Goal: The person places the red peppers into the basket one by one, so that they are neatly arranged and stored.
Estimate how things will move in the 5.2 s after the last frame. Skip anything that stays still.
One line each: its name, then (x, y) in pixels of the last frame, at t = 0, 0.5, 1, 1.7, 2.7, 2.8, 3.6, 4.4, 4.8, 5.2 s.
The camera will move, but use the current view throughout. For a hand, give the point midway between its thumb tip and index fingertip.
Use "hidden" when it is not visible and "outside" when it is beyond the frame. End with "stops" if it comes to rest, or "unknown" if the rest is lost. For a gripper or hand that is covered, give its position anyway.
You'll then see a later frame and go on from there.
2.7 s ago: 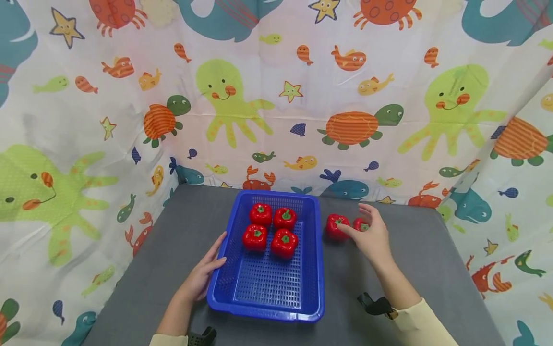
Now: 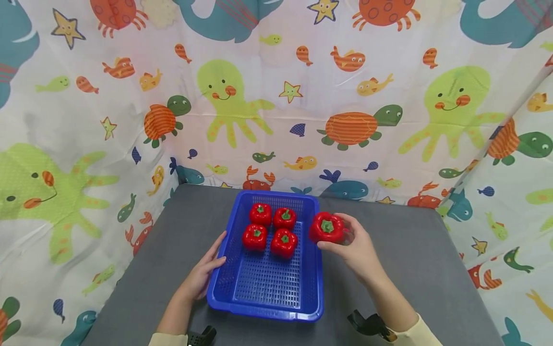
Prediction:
red bell pepper: (327, 229) (278, 249) (256, 266) (248, 273) stops
red bell pepper: (337, 227) (337, 227) (337, 227) (337, 227) (337, 227) (337, 227) (337, 227) (340, 222) (336, 215) (314, 226)
right hand: (328, 227) (281, 246) (259, 266) (251, 269) (284, 241) (294, 230) (337, 217) (343, 218) (339, 212) (317, 224)

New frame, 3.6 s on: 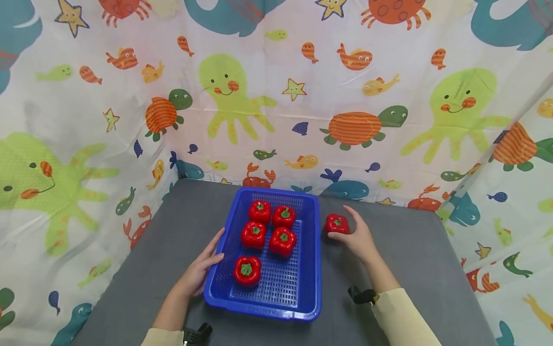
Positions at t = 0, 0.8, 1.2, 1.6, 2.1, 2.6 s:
red bell pepper: (337, 226) (341, 222) (338, 216) (316, 226) (286, 258) (278, 271)
right hand: (338, 217) (343, 218) (340, 213) (318, 224) (288, 255) (280, 271)

